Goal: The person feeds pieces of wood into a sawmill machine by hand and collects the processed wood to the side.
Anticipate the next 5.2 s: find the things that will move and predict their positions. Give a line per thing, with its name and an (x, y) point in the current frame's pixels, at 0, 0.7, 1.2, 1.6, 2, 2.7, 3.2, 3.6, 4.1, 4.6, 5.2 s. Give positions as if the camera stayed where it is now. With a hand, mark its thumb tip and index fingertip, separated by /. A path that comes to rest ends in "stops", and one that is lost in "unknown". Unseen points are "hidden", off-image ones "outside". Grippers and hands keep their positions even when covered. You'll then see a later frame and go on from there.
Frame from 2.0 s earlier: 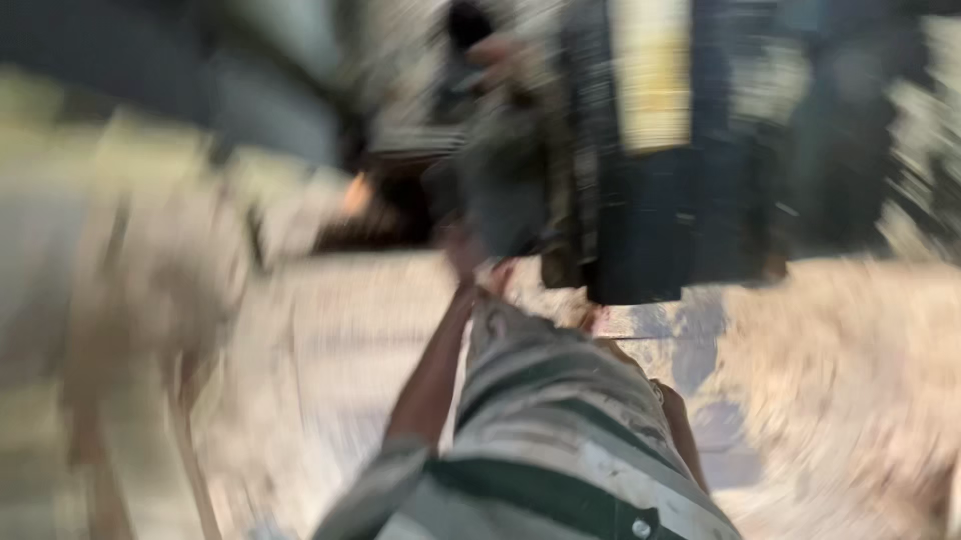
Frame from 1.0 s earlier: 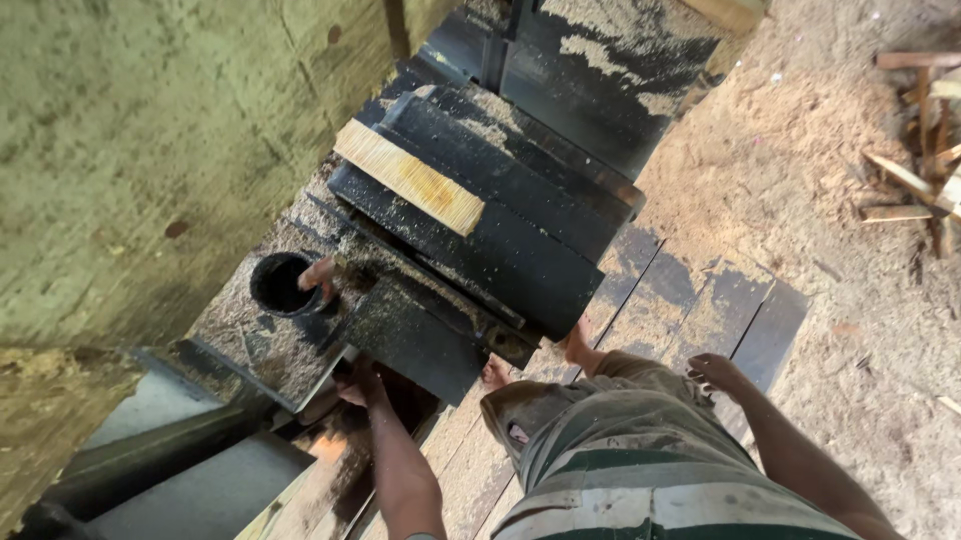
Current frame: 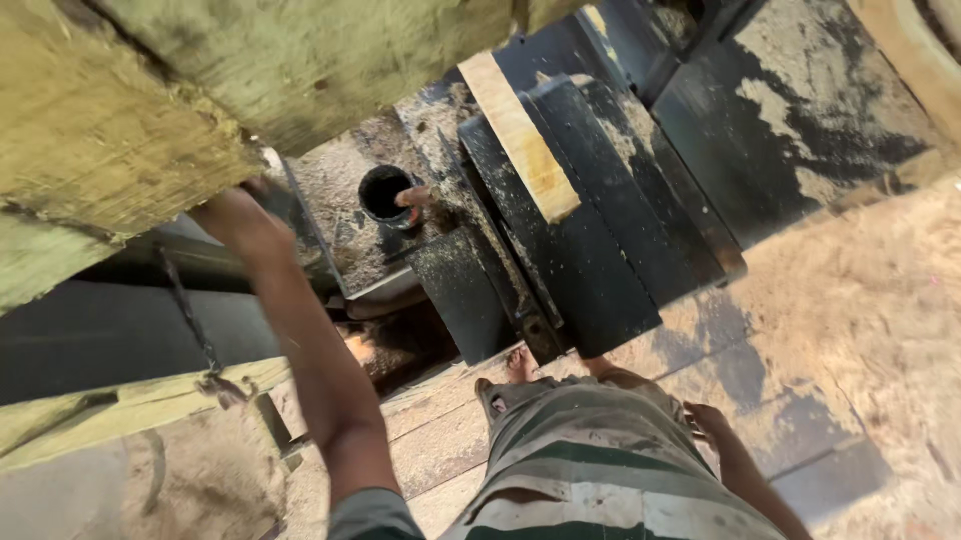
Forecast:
wooden-handled oil brush: (411, 198) (411, 198) (411, 198) (411, 198) (476, 120) (442, 135) (454, 148) (448, 146) (454, 140) (461, 146) outside
flat dark metal bar: hidden hidden (462, 238) (519, 387) (499, 465) (461, 423) (477, 424) (489, 424) (485, 413) (489, 403) (475, 402)
left hand: (225, 179)/(222, 166) (135, 166)/(101, 155) (468, 268)/(465, 264) (517, 387)/(519, 382) (503, 438)/(513, 452) (465, 408)/(472, 410) (516, 423)/(521, 422) (491, 407)/(497, 405) (501, 401)/(509, 412) (500, 392)/(511, 396) (489, 399)/(496, 405)
right hand: (674, 386)/(673, 395) (738, 388)/(731, 393) (701, 277)/(696, 260) (574, 194)/(578, 187) (493, 132)/(482, 123) (457, 148)/(463, 142) (469, 163)/(469, 154) (474, 170)/(472, 152) (470, 165)/(468, 152) (474, 169)/(469, 170) (705, 33)/(694, 39)

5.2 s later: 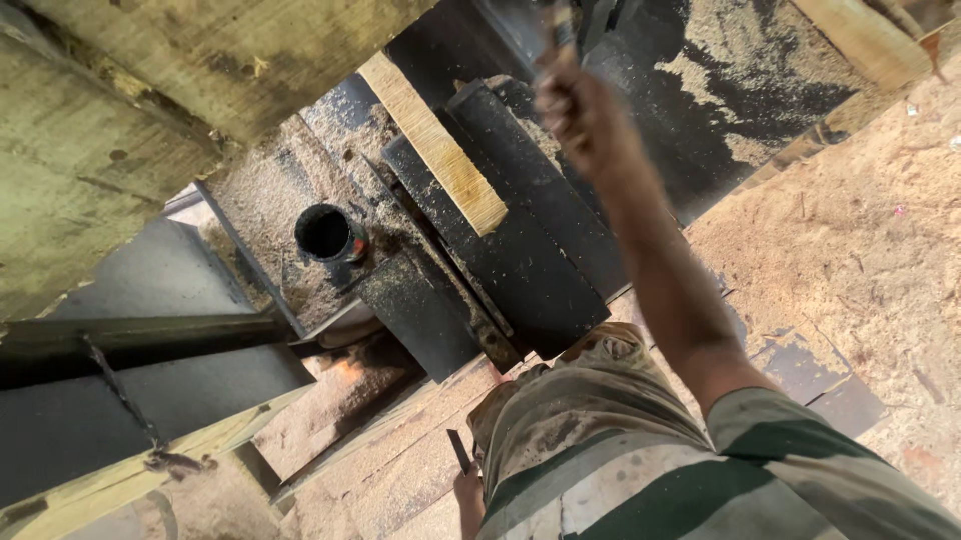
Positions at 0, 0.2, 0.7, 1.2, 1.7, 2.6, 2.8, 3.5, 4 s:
wooden-handled oil brush: (562, 37) (626, 32) (626, 9) (651, 6) (674, 4) outside (434, 72) (381, 218) (458, 109)
flat dark metal bar: (461, 456) (449, 453) (461, 451) (470, 425) (477, 420) (489, 411) (486, 428) (435, 440) (508, 15)
left hand: (474, 450)/(483, 454) (460, 447)/(468, 448) (469, 439)/(475, 436) (483, 425)/(486, 431) (498, 436)/(493, 455) (500, 415)/(499, 424) (489, 408)/(495, 407) (425, 442)/(447, 430) (511, 61)/(482, 44)
right hand: (555, 78)/(551, 83) (640, 25)/(613, 24) (650, 15)/(616, 10) unknown

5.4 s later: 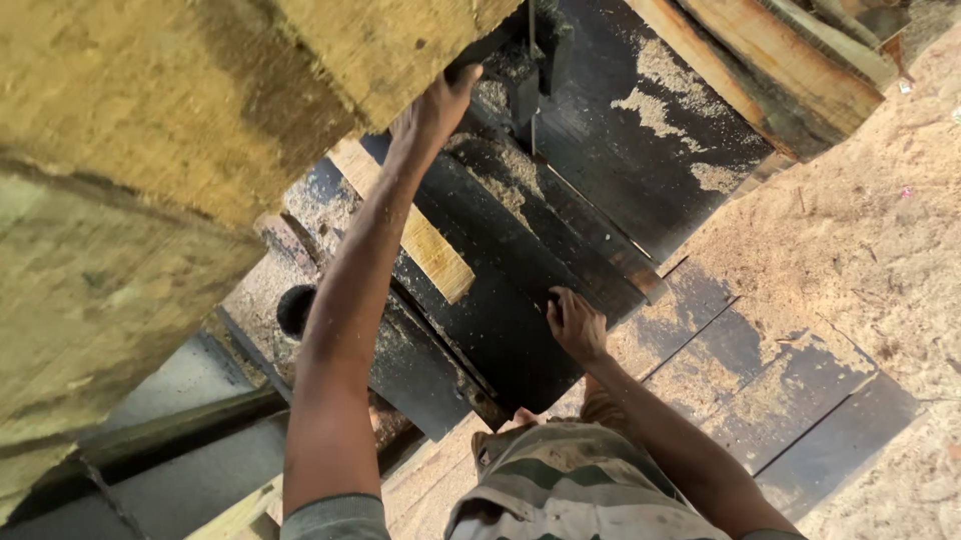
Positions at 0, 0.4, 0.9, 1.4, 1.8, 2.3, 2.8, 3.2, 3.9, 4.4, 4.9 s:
flat dark metal bar: (480, 52) (464, 68) (408, 124) (495, 342) (475, 317) hidden hidden hidden hidden hidden hidden
broad orange-brown wood slab: (788, 60) (788, 60) (788, 60) (788, 60) (788, 60) (788, 60) (788, 60) (788, 60) (915, 22) (847, 55) (796, 134)
left hand: (471, 69)/(456, 73) (461, 89)/(438, 66) (423, 154)/(405, 153) (489, 331)/(484, 328) (472, 316)/(468, 316) (473, 384)/(455, 384) (822, 360)/(817, 338) outside outside outside (780, 341)/(773, 340)
right hand: (550, 301)/(555, 289) (548, 310)/(552, 299) (542, 323)/(545, 311) (592, 237)/(595, 223) (606, 245)/(608, 232) (650, 357)/(642, 335) (864, 276)/(856, 269) (939, 261)/(924, 255) (888, 11)/(859, 29) (846, 79)/(801, 82) (816, 255)/(846, 196)

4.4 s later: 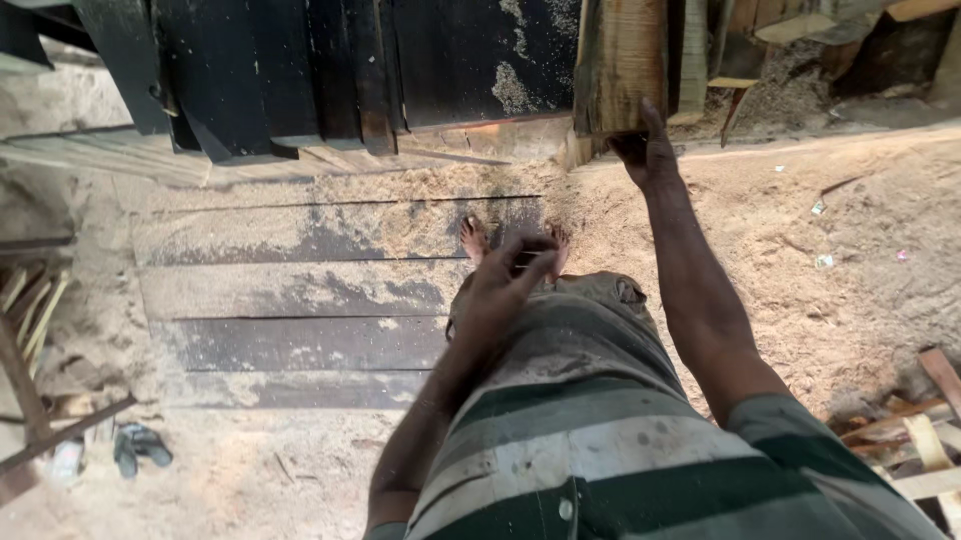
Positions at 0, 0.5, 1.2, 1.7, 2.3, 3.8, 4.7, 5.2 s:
broad orange-brown wood slab: (628, 63) (518, 77) (516, 27) (456, 84) (400, 118) (356, 211) (366, 78) outside
left hand: (551, 261)/(555, 257) (442, 255)/(444, 255) (559, 163)/(495, 150) (467, 202)/(496, 203) (474, 186)/(473, 188) (412, 337)/(411, 313) (426, 229)/(397, 205) (436, 120)/(401, 97)
right hand: (647, 113)/(634, 96) (528, 225)/(575, 197) (550, 141)/(547, 148) (489, 238)/(517, 228) (491, 156)/(509, 137) (447, 315)/(463, 292) (477, 206)/(491, 196) (483, 94)/(489, 90)

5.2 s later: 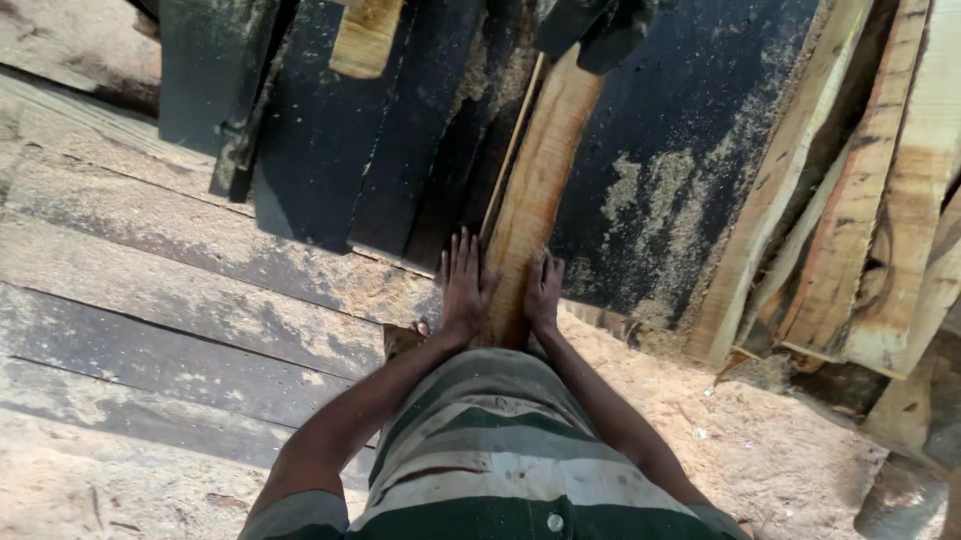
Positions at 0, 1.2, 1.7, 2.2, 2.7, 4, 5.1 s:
broad orange-brown wood slab: (541, 180) (548, 155) (560, 90) (579, 73) (599, 54) (574, 317) (590, 206)
left hand: (500, 269)/(472, 232) (413, 342)/(405, 331) (385, 411)/(385, 419) (379, 420)/(380, 429) (330, 417)/(329, 420) (310, 438)/(317, 444) (372, 350)/(368, 356)
right hand: (537, 257)/(535, 250) (576, 173)/(589, 160) (608, 56)/(626, 53) (646, 116)/(670, 112) (636, 206)/(654, 200) (561, 430)/(550, 415) (552, 369)/(559, 362)

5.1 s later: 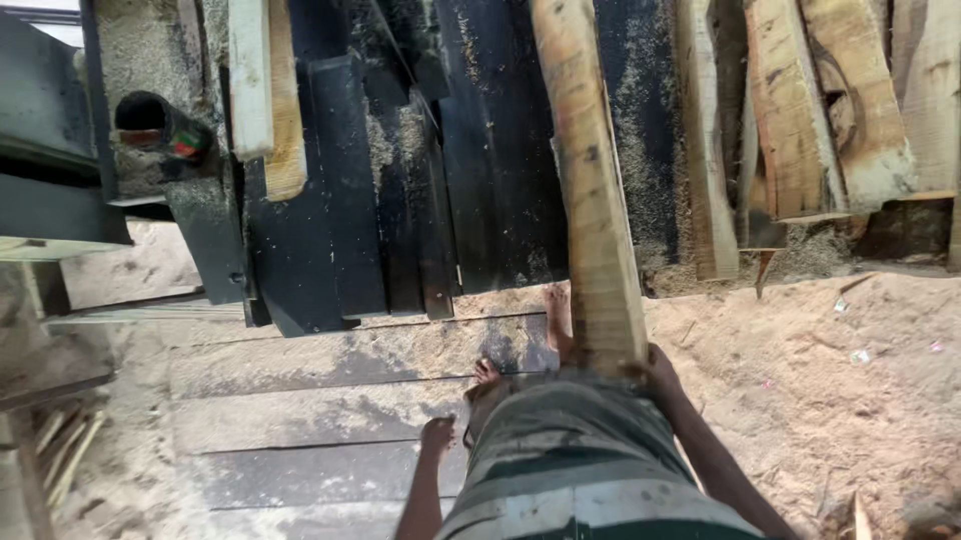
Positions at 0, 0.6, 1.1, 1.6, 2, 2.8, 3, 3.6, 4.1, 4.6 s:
broad orange-brown wood slab: (592, 180) (593, 78) (598, 56) (598, 56) (598, 56) hidden hidden hidden hidden hidden
narrow pale wood plank: (706, 138) (706, 138) (706, 138) (665, 159) (564, 280) (373, 364) (369, 332) (367, 213) (393, 168) (388, 200)
left hand: (455, 405)/(455, 412) (482, 367)/(481, 375) (479, 367)/(481, 378) (446, 402)/(441, 417) (529, 426)/(533, 421) (450, 525)/(459, 519) (436, 510)/(439, 494) (450, 368)/(407, 331) (446, 242)/(408, 213) (431, 319)/(425, 282)
right hand: (623, 354)/(634, 344) (662, 131)/(677, 126) (696, 235)/(739, 215) (649, 260)/(696, 236) (524, 432)/(543, 422) (394, 388)/(430, 345) (388, 372)/(425, 331) (404, 317)/(442, 282) (414, 203)/(446, 181) (448, 272)/(455, 248)

